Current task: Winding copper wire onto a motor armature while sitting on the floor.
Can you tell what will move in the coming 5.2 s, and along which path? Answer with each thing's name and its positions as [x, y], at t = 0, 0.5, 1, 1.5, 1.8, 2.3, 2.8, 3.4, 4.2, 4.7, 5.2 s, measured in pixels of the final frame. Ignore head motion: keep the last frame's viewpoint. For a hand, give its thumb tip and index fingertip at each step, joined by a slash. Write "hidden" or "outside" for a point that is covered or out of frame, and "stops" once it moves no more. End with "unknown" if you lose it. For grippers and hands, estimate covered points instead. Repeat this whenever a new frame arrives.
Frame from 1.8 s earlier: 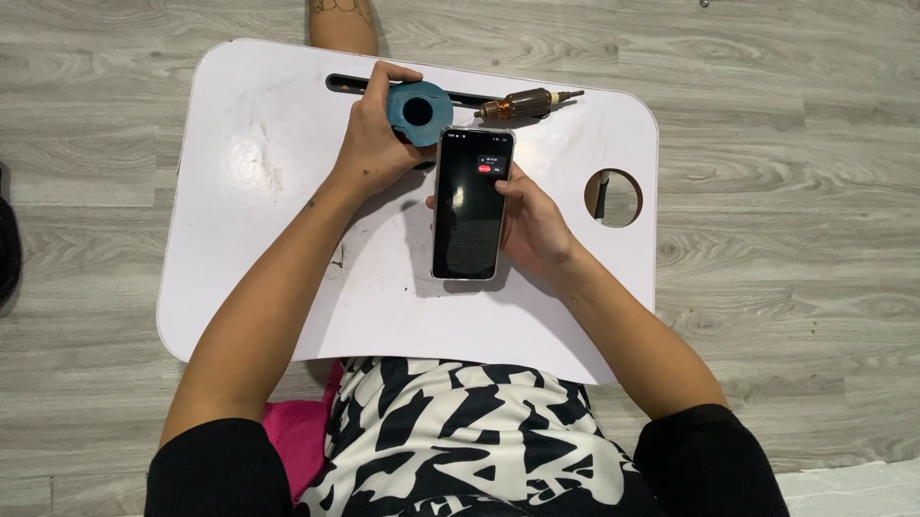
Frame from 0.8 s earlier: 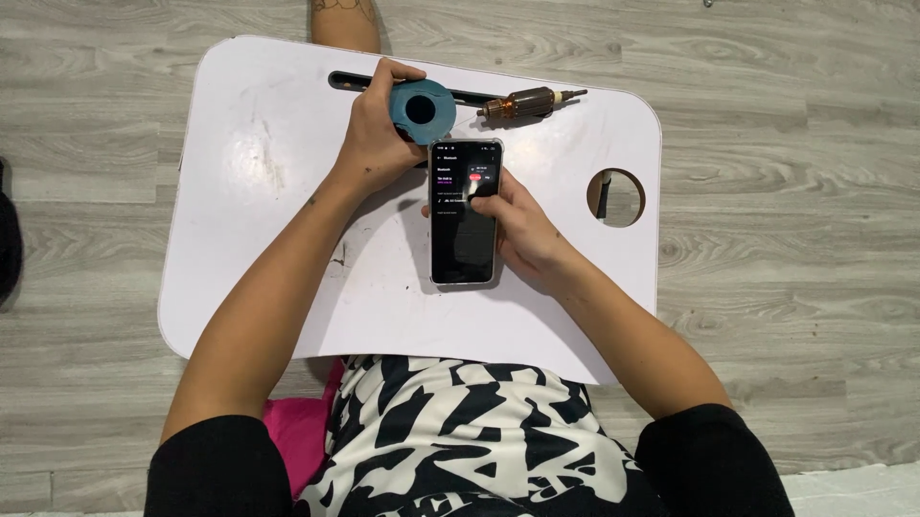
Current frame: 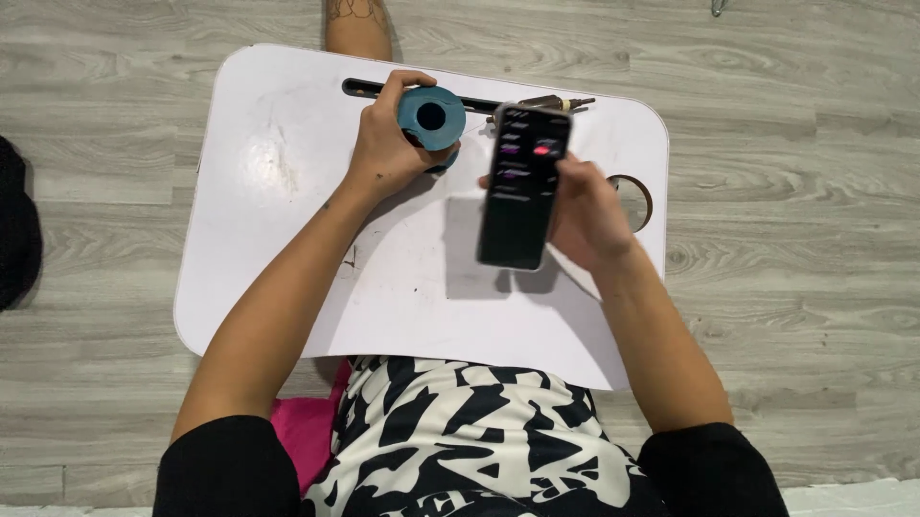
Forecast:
black smartphone: [523, 187] [770, 272] [703, 255] [763, 233] [737, 196] [664, 201] [647, 224] [650, 241] [641, 240] [634, 241] [641, 242]
left hand: [457, 151]/[433, 84] [453, 145]/[432, 106] stops
right hand: [565, 166]/[514, 141] [819, 278]/[803, 275] [755, 259]/[735, 261] [790, 253]/[776, 212] [695, 272]/[747, 181] [673, 291]/[683, 183] [679, 257]/[662, 188] [701, 242]/[658, 210] [691, 239]/[647, 208] [675, 238]/[636, 211] [705, 232]/[651, 214]

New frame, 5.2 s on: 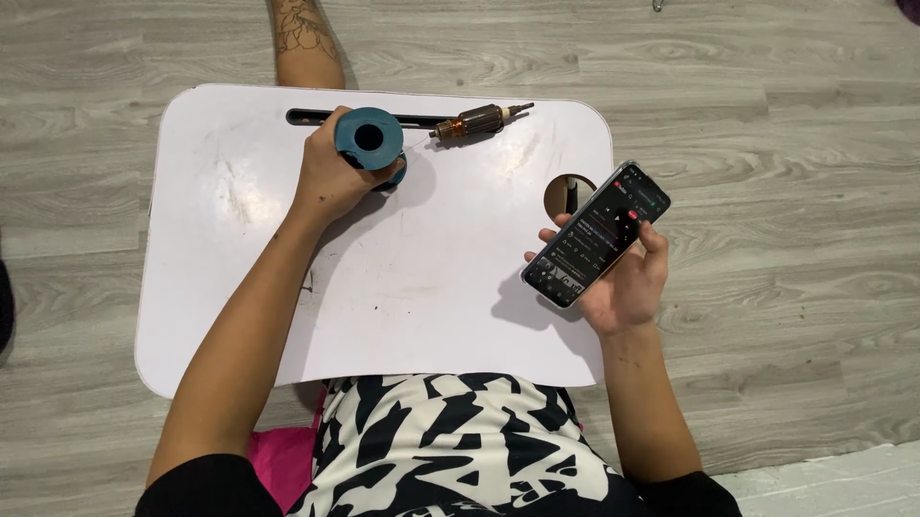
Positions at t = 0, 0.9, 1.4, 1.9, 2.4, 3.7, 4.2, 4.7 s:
teal spool of copper wire: [371, 146] [371, 148] [370, 148] [370, 150] [370, 148] [371, 156] [320, 142] [290, 133]
black smartphone: [597, 236] [595, 238] [601, 236] [740, 280] [669, 304] [645, 280] stops
left hand: [404, 160]/[376, 129] [404, 159]/[376, 131] [401, 159]/[376, 130] [400, 166]/[377, 130] [397, 157]/[371, 151] [403, 159]/[363, 167] [344, 148]/[311, 158] [328, 140]/[307, 132]
right hand: [648, 220]/[598, 208] [632, 222]/[599, 211] [649, 221]/[605, 205] [758, 285]/[755, 269] [688, 296]/[684, 301] [474, 147]/[467, 106] [474, 129]/[468, 103] [484, 123]/[483, 93]

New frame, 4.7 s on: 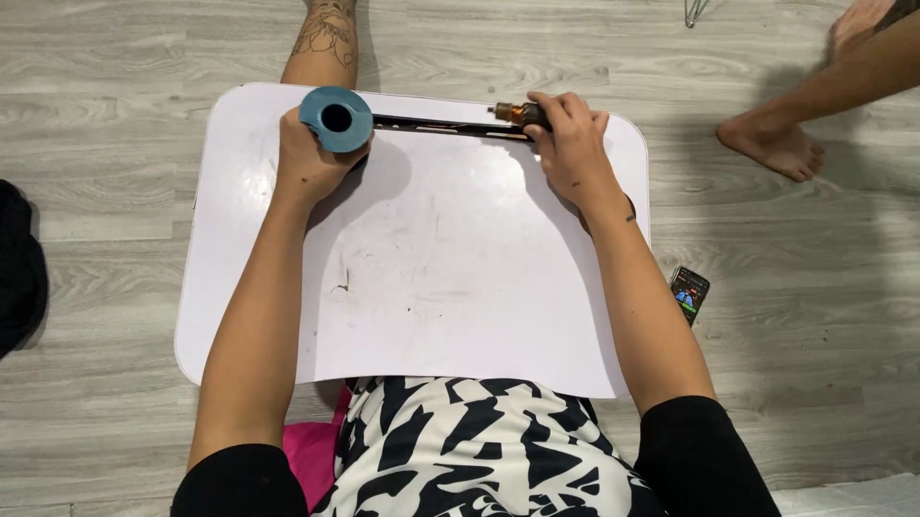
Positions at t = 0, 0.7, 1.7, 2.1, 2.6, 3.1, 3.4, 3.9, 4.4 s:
teal spool of copper wire: [336, 126] [320, 120] [308, 114] [259, 105] [244, 107] [242, 104] [235, 112] [202, 117] [149, 118]
motor armature with copper windings: [533, 115] [543, 115] [569, 102] [562, 112] [560, 112] [580, 132] [595, 122] [601, 119] [603, 116]
left hand: [372, 135]/[353, 127] [361, 134]/[338, 125] [350, 124]/[331, 113] [308, 113]/[270, 96] [296, 115]/[263, 112] [295, 108]/[261, 101] [280, 111]/[223, 91] [256, 119]/[228, 112] [207, 113]/[171, 108]
right hand: [526, 125]/[527, 95] [520, 127]/[529, 100] [553, 108]/[564, 89] [542, 118]/[549, 103] [544, 120]/[557, 99] [563, 147]/[569, 123] [573, 134]/[587, 115] [581, 131]/[588, 110] [585, 126]/[594, 103]

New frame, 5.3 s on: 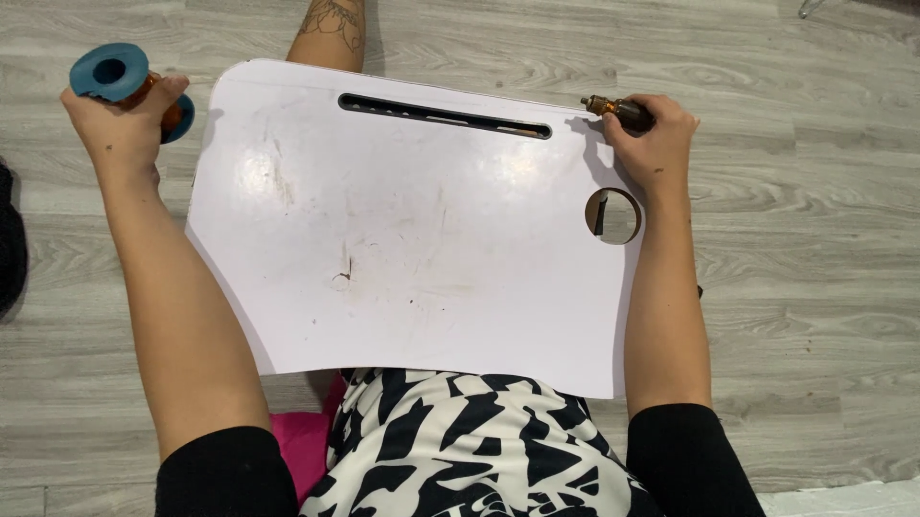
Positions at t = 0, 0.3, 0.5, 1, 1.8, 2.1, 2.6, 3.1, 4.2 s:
teal spool of copper wire: [132, 90] [130, 93] [128, 89] [125, 89] [312, 121] [387, 145] [418, 181] [419, 175] [445, 211]
motor armature with copper windings: [628, 113] [625, 115] [618, 118] [592, 115] [543, 121] stops
left hand: [185, 75]/[157, 82] [182, 78]/[148, 82] [176, 73]/[100, 71] [167, 68]/[97, 73] [349, 114]/[303, 140] [426, 150]/[385, 156] [451, 192]/[446, 183] [430, 201]/[433, 145] [445, 218]/[436, 158]
right hand: [610, 118]/[625, 101] [598, 122]/[619, 106] [595, 126]/[616, 107] [570, 122]/[586, 100] [535, 129]/[538, 87] [496, 197]/[495, 153] [477, 166]/[474, 167] [490, 161]/[495, 166] [469, 190]/[476, 179]

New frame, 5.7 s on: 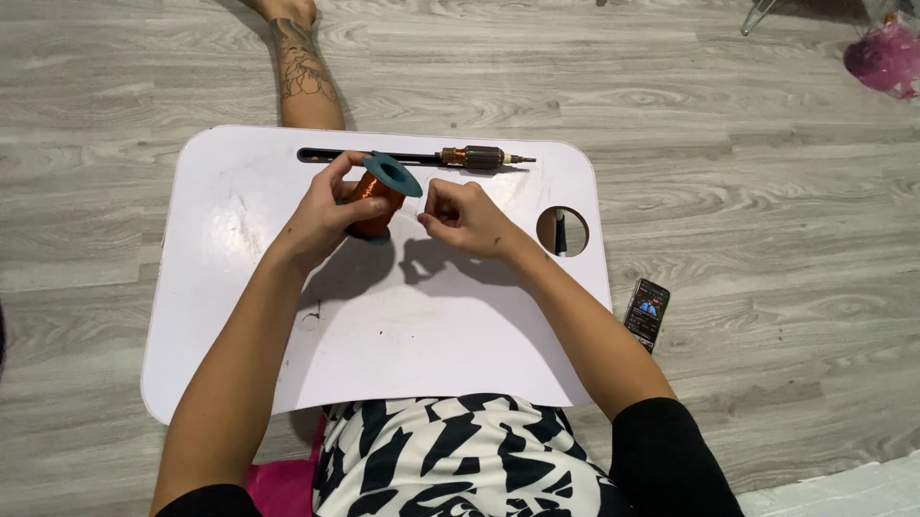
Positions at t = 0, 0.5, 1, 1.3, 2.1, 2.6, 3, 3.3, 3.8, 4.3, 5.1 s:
teal spool of copper wire: [378, 198] [417, 274] [380, 204] [367, 197] [344, 182] stops
black smartphone: [645, 314] [645, 314] [645, 314] [645, 314] [645, 314] [642, 304] [637, 300] [634, 304] [627, 304] [621, 296] [620, 293]
left hand: [385, 204]/[380, 167] [424, 290]/[411, 235] [388, 194]/[388, 212] [383, 189]/[378, 193] [362, 172]/[360, 169] stops
right hand: [422, 221]/[431, 223] [425, 209]/[425, 208] [411, 214]/[414, 215] [516, 197]/[517, 173] [647, 322]/[650, 297] [644, 307]/[665, 286] [621, 293]/[659, 277] [617, 299]/[654, 281] [613, 301]/[647, 282] [602, 296]/[637, 271] [601, 293]/[644, 269]

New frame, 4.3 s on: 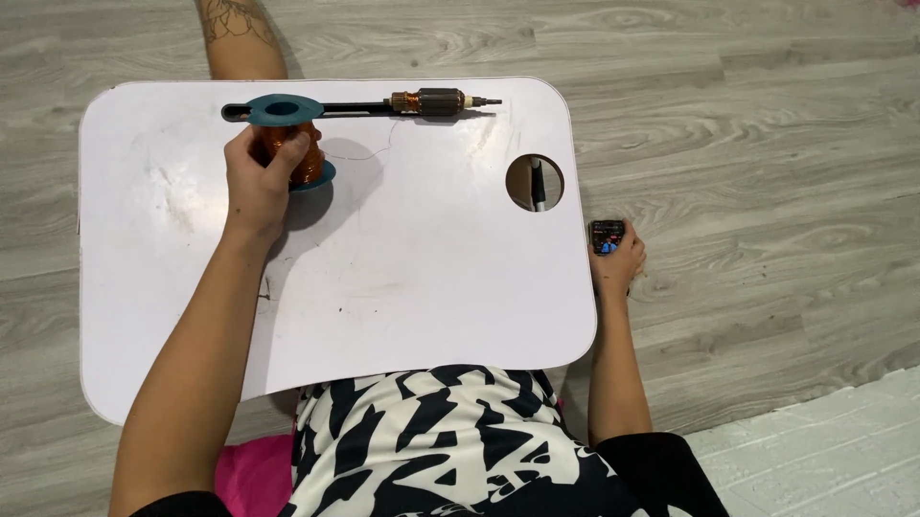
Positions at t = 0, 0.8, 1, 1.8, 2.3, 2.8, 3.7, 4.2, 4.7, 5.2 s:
teal spool of copper wire: [293, 144] [292, 143] [289, 143] [286, 138] [288, 141] [287, 142] [288, 143] [289, 143] [269, 126] [232, 113]
left hand: [312, 131]/[312, 128] [311, 130]/[307, 125] [309, 128]/[306, 123] [300, 132]/[298, 114] [305, 135]/[299, 118] [302, 137]/[300, 120] [304, 138]/[300, 120] [306, 139]/[302, 119] [297, 125]/[288, 114] [267, 105]/[243, 96]
right hand: [590, 249]/[625, 220] [588, 245]/[633, 218] [588, 248]/[634, 223] [596, 272]/[620, 252] [582, 245]/[623, 221] [581, 239]/[627, 222] [579, 242]/[628, 222] [580, 248]/[627, 225] [561, 133]/[568, 92] [438, 118]/[437, 90]

